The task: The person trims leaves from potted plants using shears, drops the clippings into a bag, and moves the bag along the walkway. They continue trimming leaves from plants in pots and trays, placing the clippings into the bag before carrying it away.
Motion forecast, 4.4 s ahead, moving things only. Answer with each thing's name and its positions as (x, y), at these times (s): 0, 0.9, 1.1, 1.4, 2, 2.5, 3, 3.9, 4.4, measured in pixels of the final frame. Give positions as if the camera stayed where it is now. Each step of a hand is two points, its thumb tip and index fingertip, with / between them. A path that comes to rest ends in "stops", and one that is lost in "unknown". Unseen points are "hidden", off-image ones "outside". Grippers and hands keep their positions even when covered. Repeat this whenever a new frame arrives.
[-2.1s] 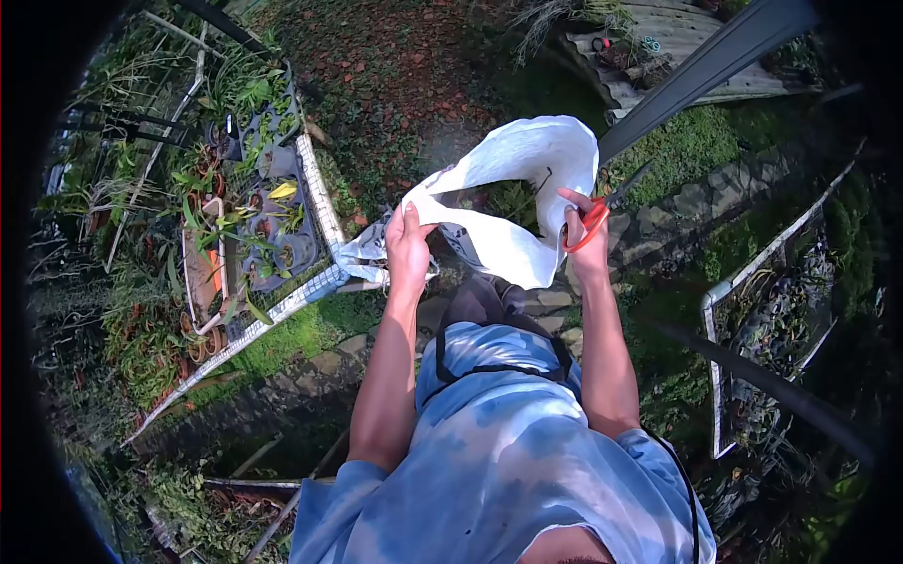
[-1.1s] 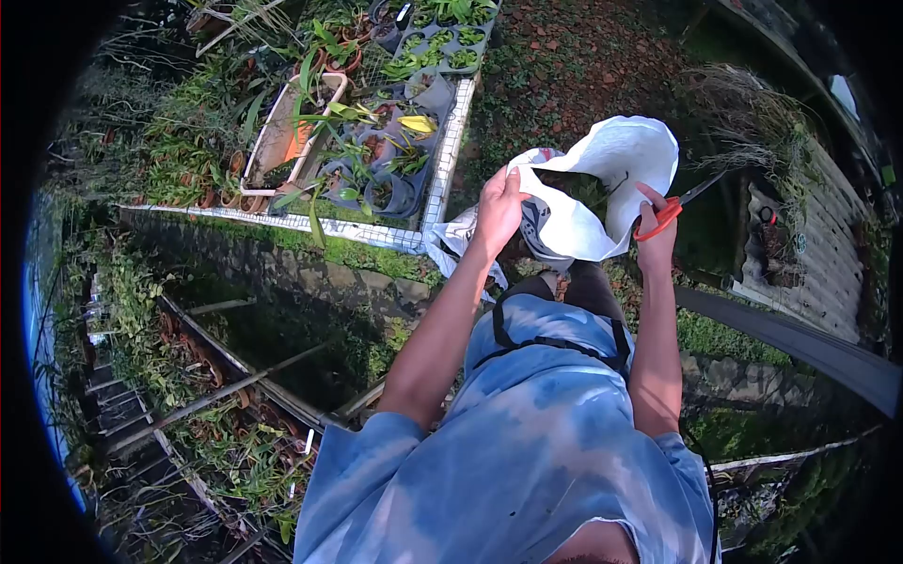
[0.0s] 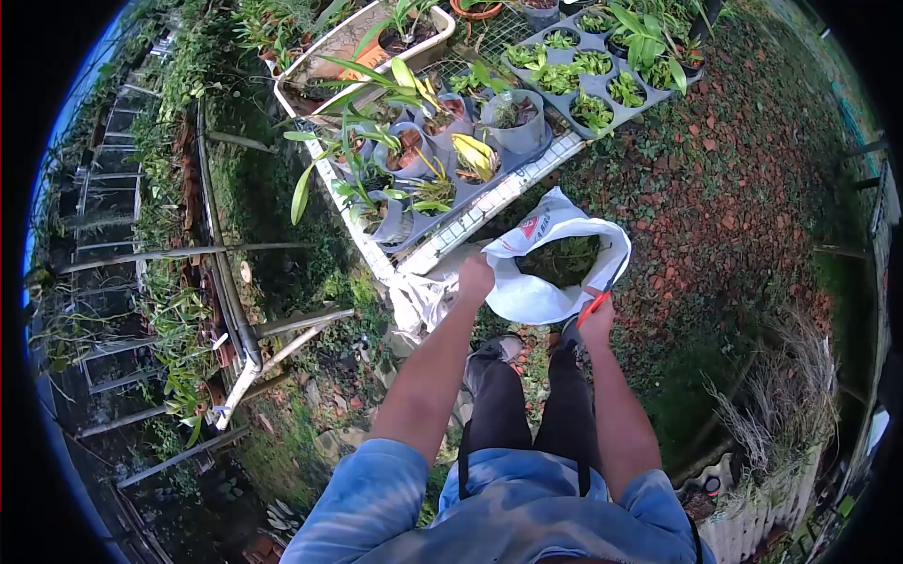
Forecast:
white woven sack: (557, 261) (552, 251) (552, 249) (551, 237) stops
orange-handled shears: (602, 295) (613, 275) (612, 269) (610, 270) (590, 280) (599, 269) (630, 217) (606, 198) (605, 147)
left hand: (486, 246)/(485, 257) (505, 289)/(476, 273) (511, 286)/(503, 280) (496, 287)/(499, 285) (514, 248)/(512, 241) (542, 285)/(545, 289) (481, 182)/(467, 172) (461, 147)/(460, 147) (531, 146)/(514, 119)
right hand: (589, 300)/(587, 286) (601, 288)/(601, 281) (600, 283)/(598, 272) (598, 281)/(598, 272) (569, 292)/(575, 291) (577, 285)/(580, 283) (616, 240)/(616, 231) (593, 222)/(595, 212) (596, 168)/(596, 165)

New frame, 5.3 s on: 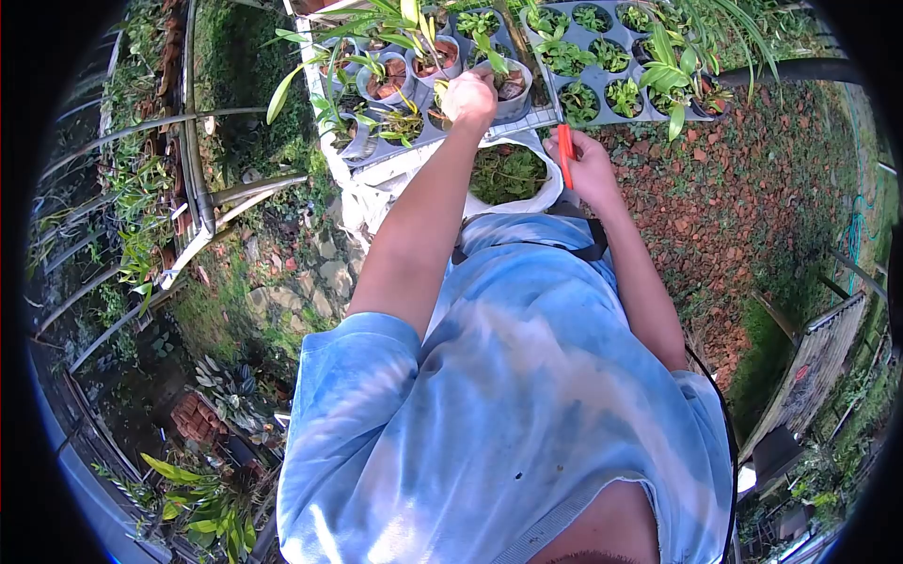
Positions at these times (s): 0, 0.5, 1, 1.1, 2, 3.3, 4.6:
orange-handled shears: (563, 131) (558, 125) (549, 121) (547, 121) (575, 125) (576, 122) (575, 136)
small bunch of pulled weeds: (494, 78) (475, 90) (446, 109) (456, 109) hidden (502, 98) (487, 145)
left hand: (497, 77)/(490, 73) (480, 69)/(474, 67) (440, 96)/(443, 93) (468, 97)/(459, 91) (482, 61)/(467, 52) (507, 95)/(493, 89) (485, 127)/(483, 128)
right hand: (546, 145)/(551, 140) (544, 138)/(549, 134) (533, 139)/(536, 133) (532, 139)/(533, 131) (565, 141)/(566, 132) (558, 139)/(558, 130) (561, 150)/(561, 145)

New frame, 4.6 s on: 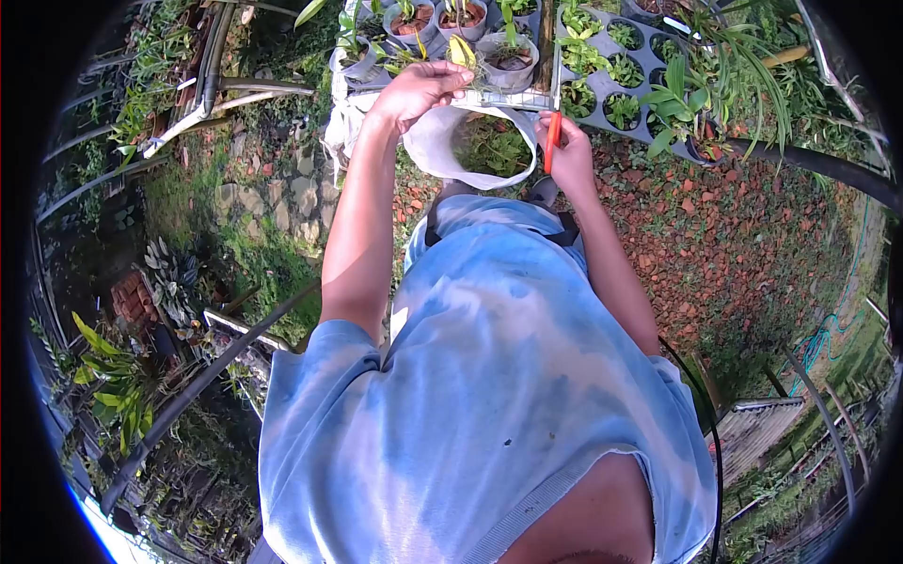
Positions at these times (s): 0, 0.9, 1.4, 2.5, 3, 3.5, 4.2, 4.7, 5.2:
orange-handled shears: (556, 120) (482, 153) (487, 144) (432, 140) (430, 130) (437, 106) (443, 94) (451, 103) (449, 98)
left hand: (469, 79)/(470, 81) (461, 148)/(462, 138) (414, 128)/(423, 132) (356, 89)/(357, 76) (355, 78)/(357, 66) (383, 73)/(383, 60) (392, 37)/(394, 27) (417, 34)/(426, 33) (413, 34)/(423, 29)
right hand: (536, 128)/(539, 124) (468, 169)/(482, 166) (469, 161)/(480, 155) (415, 148)/(423, 147) (411, 137)/(423, 127) (416, 109)/(425, 106) (420, 96)/(432, 96) (430, 106)/(438, 105) (430, 103)/(436, 104)

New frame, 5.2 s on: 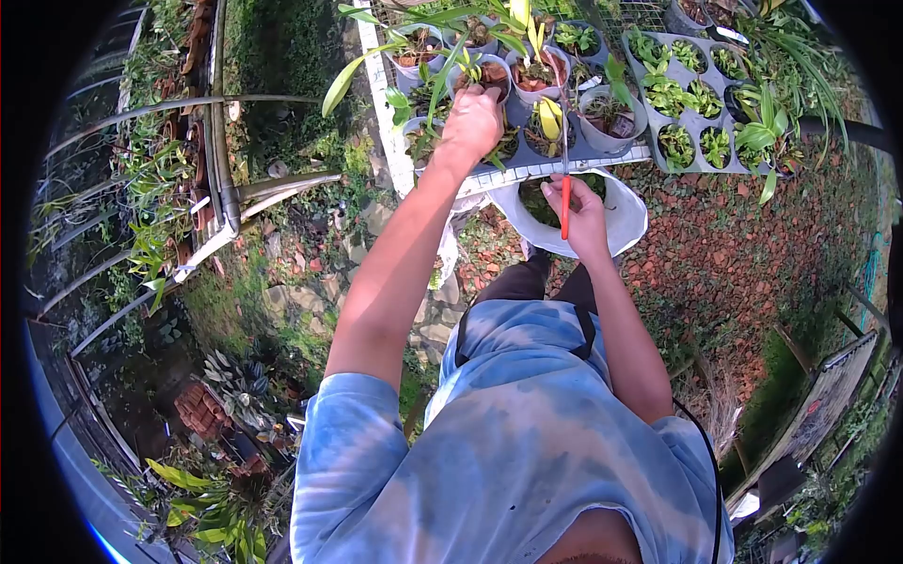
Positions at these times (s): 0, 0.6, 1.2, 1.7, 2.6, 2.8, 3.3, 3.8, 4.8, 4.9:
orange-handled shears: (566, 180) (566, 182) (560, 194) (571, 202) (565, 200) (573, 197) (580, 200) (612, 201) (592, 201) (592, 200)
left hand: (493, 104)/(500, 94) (486, 101)/(482, 95) (476, 105)/(473, 100) (483, 93)/(484, 83) (477, 106)/(482, 95) (477, 110)/(483, 95) (541, 143)/(537, 142) (544, 132)/(541, 136) (525, 132)/(528, 133) (522, 129)/(525, 132)
right hand: (547, 191)/(550, 189) (546, 193)/(549, 190) (540, 204)/(544, 197) (552, 210)/(555, 205) (546, 210)/(547, 206) (551, 205)/(555, 199) (560, 207)/(563, 205) (593, 207)/(594, 206) (572, 210)/(574, 205) (572, 209)/(574, 204)

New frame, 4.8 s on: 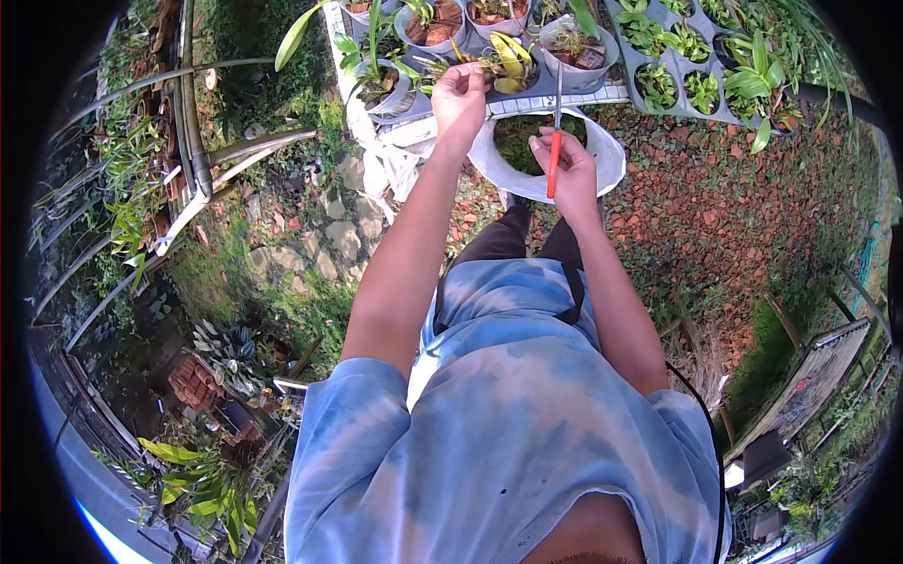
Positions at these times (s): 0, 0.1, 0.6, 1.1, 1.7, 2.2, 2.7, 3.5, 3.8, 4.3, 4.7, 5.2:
orange-handled shears: (556, 137) (555, 136) (549, 138) (550, 143) (558, 143) (565, 134) (561, 135) (568, 139) (579, 144) (591, 159) (597, 167) (574, 170)
plant sprig with dry roots: (481, 68) (479, 65) (468, 67) (470, 66) (471, 67) hidden hidden hidden hidden (539, 145) (522, 164) (532, 167)
left hand: (480, 66)/(484, 69) (476, 63)/(481, 67) (458, 65)/(463, 64) (473, 67)/(461, 55) (488, 63)/(481, 59) (476, 58)/(472, 54) (486, 59)/(485, 50) (527, 78)/(527, 81) (527, 73)/(527, 65) (532, 154)/(525, 136) (500, 160)/(506, 151) (513, 160)/(517, 155)
right hand: (533, 146)/(537, 141) (532, 145)/(536, 141) (526, 147)/(530, 143) (528, 152)/(532, 148) (534, 153)/(539, 149) (543, 143)/(548, 138) (541, 145)/(545, 141) (548, 147)/(553, 143) (558, 152)/(562, 147) (570, 166)/(572, 163) (575, 176)/(578, 170) (549, 185)/(544, 173)

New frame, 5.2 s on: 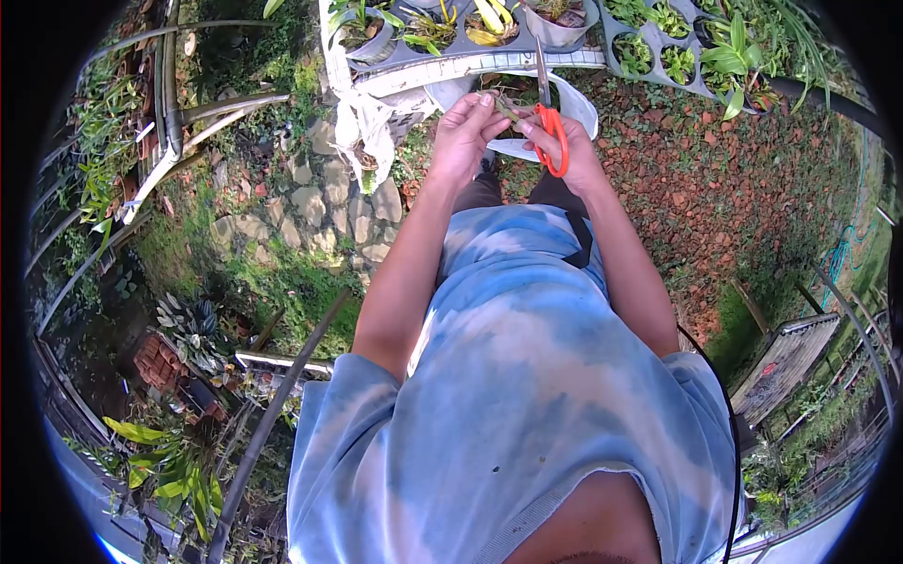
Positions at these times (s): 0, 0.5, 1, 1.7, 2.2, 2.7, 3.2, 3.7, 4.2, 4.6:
orange-handled shears: (547, 114) (536, 119) (560, 115) (575, 106) (577, 99) (564, 94) (552, 91) (543, 86) (544, 89) (543, 94)
left hand: (488, 100)/(493, 96) (492, 119)/(486, 104) (515, 112)/(508, 100) (499, 29)/(491, 18) (510, 28)/(502, 22) (499, 35)/(490, 24) (483, 46)/(477, 51) (493, 0)/(490, 1) (470, 1)/outside (475, 5)/(471, 6)
right hand: (522, 127)/(518, 118) (514, 129)/(509, 125) (535, 124)/(533, 116) (554, 115)/(555, 110) (556, 110)/(558, 103) (544, 106)/(546, 100) (532, 102)/(534, 95) (521, 97)/(527, 91) (525, 98)/(529, 91) (522, 105)/(525, 99)

